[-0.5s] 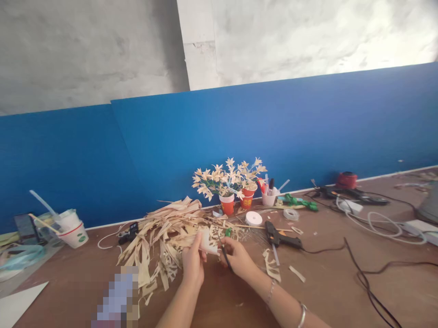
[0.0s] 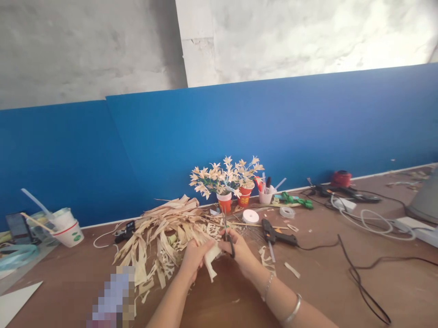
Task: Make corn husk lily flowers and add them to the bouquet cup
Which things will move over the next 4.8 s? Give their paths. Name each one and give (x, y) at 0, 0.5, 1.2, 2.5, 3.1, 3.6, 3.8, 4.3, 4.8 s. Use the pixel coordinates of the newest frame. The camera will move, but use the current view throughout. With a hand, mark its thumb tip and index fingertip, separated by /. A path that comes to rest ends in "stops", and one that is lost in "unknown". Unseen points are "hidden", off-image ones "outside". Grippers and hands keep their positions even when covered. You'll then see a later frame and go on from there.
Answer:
black-handled scissors: (227, 237) (227, 236) (226, 236) (217, 251) (219, 253) (221, 256) (222, 257) stops
pale corn husk piece: (211, 259) (212, 259) (207, 259) hidden (196, 248) stops
left hand: (216, 239)/(213, 243) (213, 235)/(209, 234) (217, 240)/(216, 235) unknown
right hand: (218, 244)/(222, 237) (218, 244)/(222, 236) (217, 243)/(221, 237) (209, 257)/(216, 260) (213, 262)/(217, 265) (217, 266)/(222, 268) (218, 268)/(223, 270) (220, 270)/(224, 270) (221, 273)/(223, 272)

